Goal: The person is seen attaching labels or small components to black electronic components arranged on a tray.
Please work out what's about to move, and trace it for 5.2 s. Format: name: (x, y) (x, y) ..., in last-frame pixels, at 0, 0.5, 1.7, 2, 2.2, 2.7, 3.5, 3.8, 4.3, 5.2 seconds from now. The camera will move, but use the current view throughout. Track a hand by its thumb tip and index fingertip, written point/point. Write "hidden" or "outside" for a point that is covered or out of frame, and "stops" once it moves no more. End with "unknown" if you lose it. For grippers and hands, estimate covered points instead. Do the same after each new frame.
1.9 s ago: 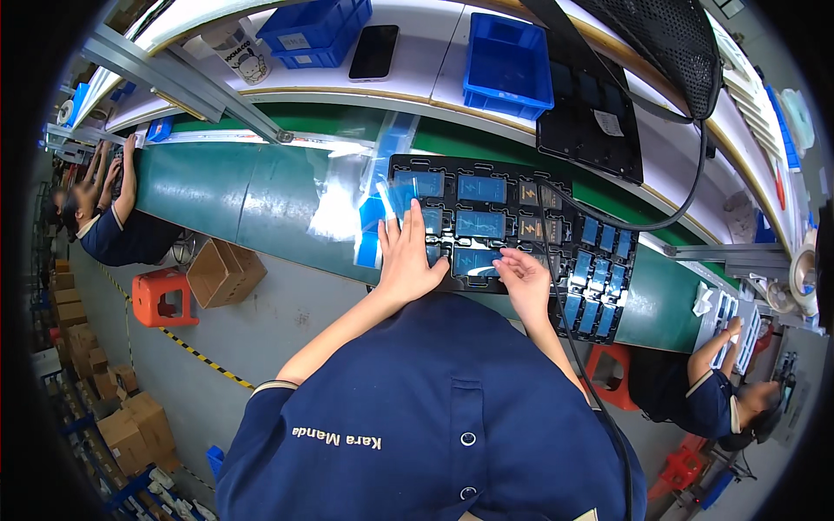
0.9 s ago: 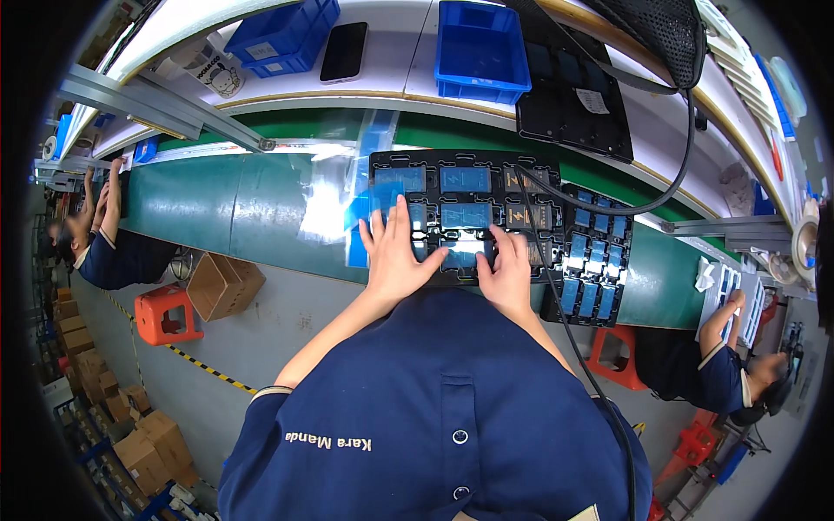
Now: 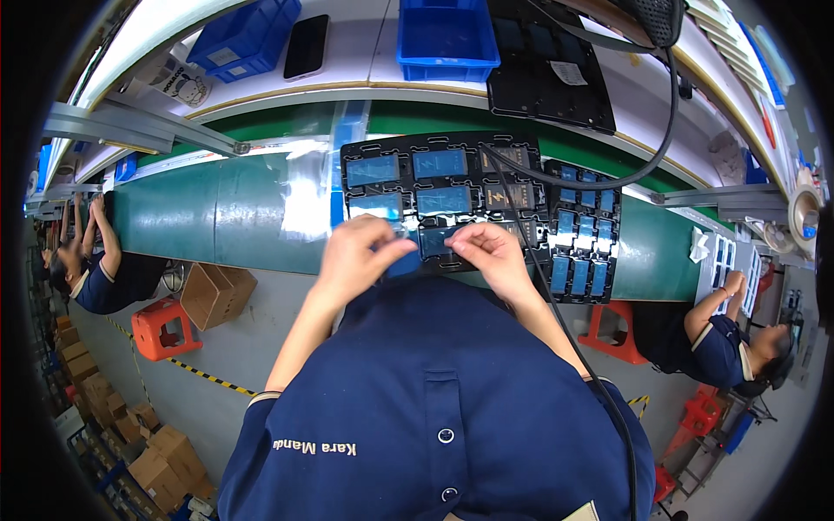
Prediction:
clear backing strip with blue films: (400, 257) (421, 256) (282, 195) (283, 194) (283, 193) (284, 213) (443, 259) (422, 268) (387, 264) (344, 209)
blue protective film: hidden hidden hidden hidden hidden hidden hidden hidden (393, 266) (375, 214)
left hand: (405, 241)/(385, 240) (425, 240)/(416, 238) (292, 203)/(287, 207) (292, 202)/(288, 205) (295, 204)/(289, 205) (270, 248)/(258, 227) (441, 263)/(446, 241) (422, 263)/(410, 266) (378, 240)/(380, 251) (325, 183)/(331, 178)
right hand: (459, 247)/(457, 237) (442, 265)/(433, 243) (528, 236)/(531, 224) (527, 235)/(531, 224) (527, 235)/(531, 224) (525, 233)/(528, 224) (455, 258)/(451, 226) (442, 254)/(436, 246) (411, 246)/(407, 239) (409, 230)/(404, 225)

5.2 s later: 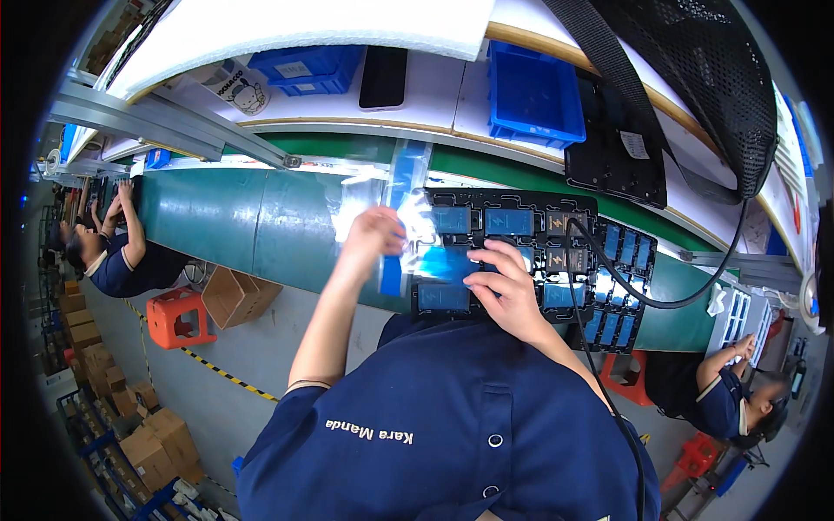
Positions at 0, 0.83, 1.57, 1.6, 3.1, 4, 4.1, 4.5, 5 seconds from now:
clear backing strip with blue films: hidden hidden hidden hidden (395, 242) (378, 230) (385, 226) (419, 201) (519, 259)
blue protective film: (443, 263) (569, 259) (561, 257) stops
left hand: (387, 219)/(392, 214) (492, 231)/(483, 190) (531, 292)/(536, 247) (532, 292)/(536, 247) (402, 276)/(379, 271) (379, 240)/(378, 232) (379, 228)/(378, 220) (472, 249)/(470, 232) (523, 275)/(530, 235)
right hand: (476, 284)/(473, 280) (586, 264)/(593, 251) (574, 257)/(580, 248) (574, 257)/(579, 248) (583, 254)/(589, 242) (578, 256)/(584, 246) (576, 256)/(582, 247) (582, 252)/(583, 249) (546, 282)/(549, 256)

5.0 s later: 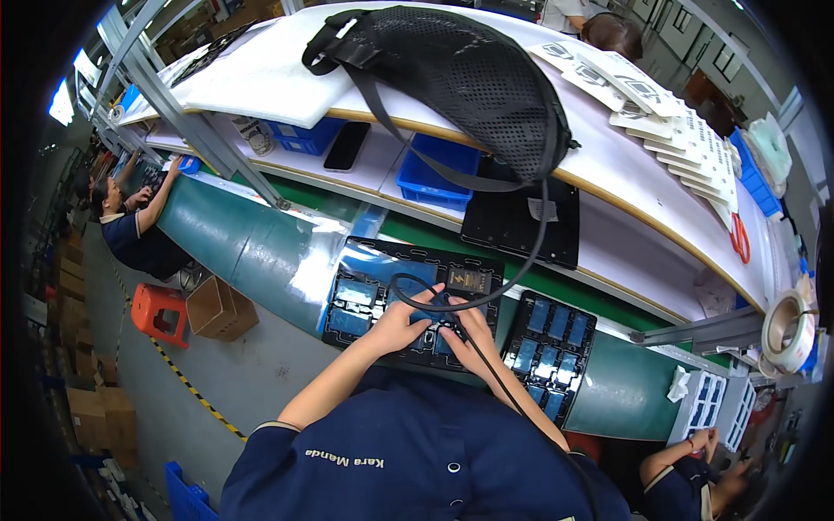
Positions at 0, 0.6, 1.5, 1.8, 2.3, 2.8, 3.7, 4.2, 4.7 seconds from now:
clear backing strip with blue films: (427, 310) (430, 314) (367, 219) (403, 247) (416, 245) (414, 256) (418, 242) (417, 240) (353, 258)
blue protective film: hidden hidden (514, 286) (485, 282) (475, 284) (477, 290) (479, 287) (473, 287) (467, 287)
left hand: (426, 322)/(436, 287) (429, 322)/(431, 309) (408, 252)/(387, 209) (437, 271)/(420, 223) (445, 271)/(430, 225) (443, 276)/(428, 236) (447, 290)/(431, 238) (445, 287)/(442, 263) (401, 273)/(382, 234)
right hand: (443, 330)/(449, 306) (437, 321)/(447, 313) (523, 301)/(535, 289) (499, 287)/(505, 278) (492, 285)/(496, 276) (492, 291)/(497, 283) (498, 294)/(497, 287) (485, 288)/(487, 280) (490, 307)/(504, 300)

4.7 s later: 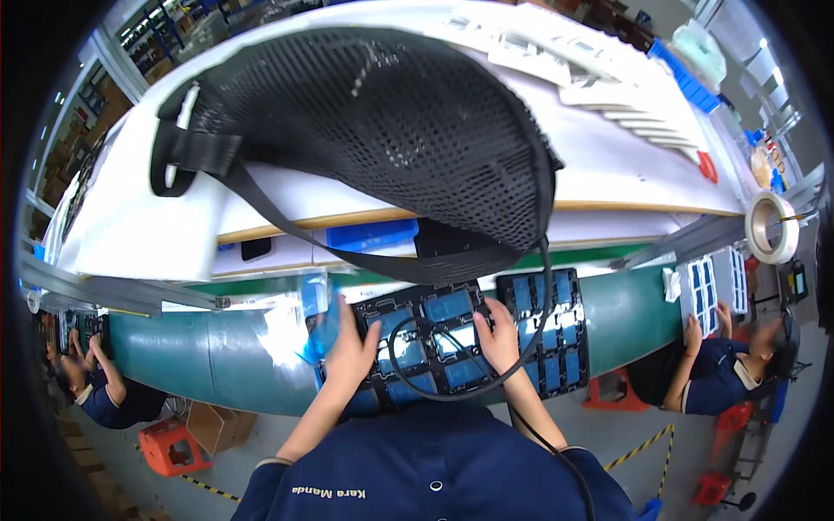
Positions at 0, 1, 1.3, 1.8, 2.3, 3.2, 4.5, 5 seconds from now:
black tray of components: (412, 352) (420, 356) (480, 366) (557, 337) (546, 330) stops
clear backing strip with blue films: (322, 332) (310, 343) (312, 343) (304, 346) (300, 350) (304, 352) (305, 352) (279, 317)
blue protective film: (412, 388) (419, 393) (472, 402) (541, 347) (526, 330) stops
blue protective film: (467, 373) (482, 383) (521, 402) (550, 380) (525, 363) hidden hidden hidden
blue protective film: (457, 340) (480, 351) (531, 374) (572, 370) (548, 359) hidden hidden hidden
blue protective film: (448, 307) (476, 339) (546, 358) (598, 364) (575, 363) hidden hidden hidden
left hand: (377, 325)/(338, 295) (346, 347)/(323, 323) (356, 351)/(328, 325) (348, 352)/(316, 329) (347, 350)/(314, 329) (365, 348)/(326, 321) (346, 342)/(313, 326) (323, 293)/(307, 288)
right hand: (479, 315)/(488, 300) (499, 331)/(503, 310) (552, 372)/(552, 357) (583, 381)/(588, 369) (556, 374)/(556, 377) (545, 356)/(569, 355) (546, 356)/(571, 356) (466, 268)/(467, 261)

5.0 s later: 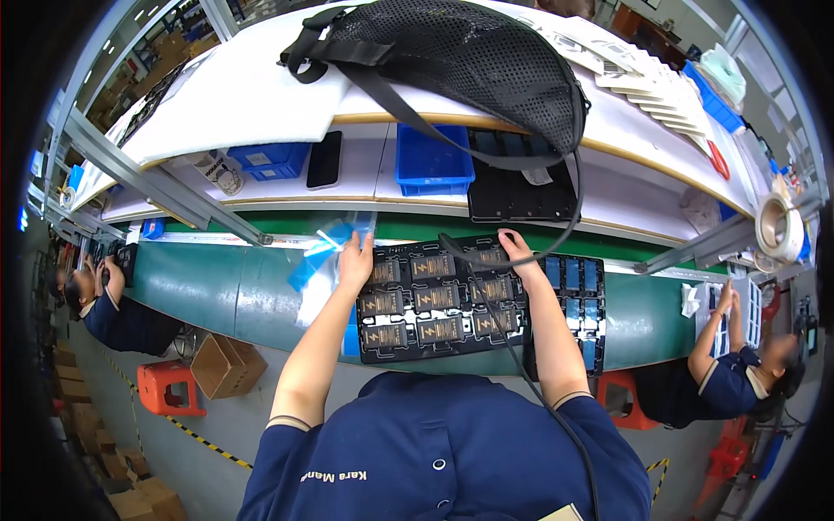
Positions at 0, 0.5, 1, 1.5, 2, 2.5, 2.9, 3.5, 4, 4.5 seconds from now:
black tray of components: (437, 298) (438, 329) (438, 319) stops
clear backing strip with blue films: (321, 254) (345, 258) (303, 321) (378, 368) (340, 363) (353, 352) (307, 324) (340, 327) (342, 326) (359, 366)
blue protective film: hidden hidden hidden hidden hidden (358, 369) (396, 351) (393, 354) (390, 353) hidden
left hand: (368, 237)/(352, 233) (363, 263)/(362, 256) (321, 335)/(312, 329) (366, 381)/(364, 351) (350, 383)/(339, 379) (357, 374)/(341, 371) (318, 337)/(308, 340) (360, 346)/(360, 341) (373, 356)/(361, 343) (355, 372)/(357, 356)
right hand: (503, 236)/(503, 234) (514, 269)/(511, 266) (455, 377)/(475, 350) (388, 380)/(385, 357) (380, 374)/(375, 364) (376, 371)/(370, 364) (413, 349)/(413, 336) (406, 353)/(411, 340) (405, 352)/(411, 338) (377, 359)/(371, 331)

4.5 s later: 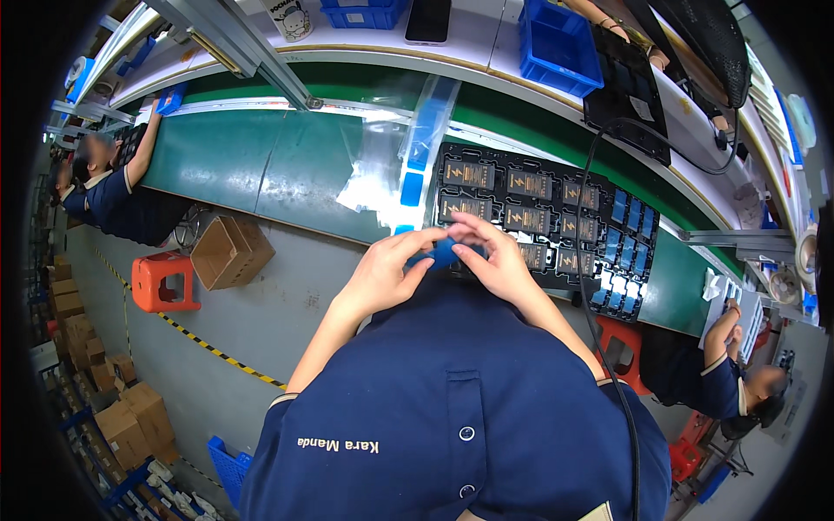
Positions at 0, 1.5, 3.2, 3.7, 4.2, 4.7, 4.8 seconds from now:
clear backing strip with blue films: (437, 254) (414, 185) (448, 224) (409, 219) (369, 133) hidden hidden
blue protective film: (440, 253) (464, 211) (464, 193) stops
blue protective film: hidden hidden (452, 222) (441, 205) (465, 182) stops
left hand: (431, 261)/(440, 241) (433, 202)/(429, 199) (445, 219)/(443, 214) (410, 181)/(413, 189) (387, 100)/(379, 95) (436, 192)/(437, 161) (437, 195)/(435, 162)
right hand: (458, 249)/(458, 215) (482, 219)/(488, 208) (461, 220)/(460, 207) (446, 223)/(443, 213) (489, 185)/(488, 175) stops

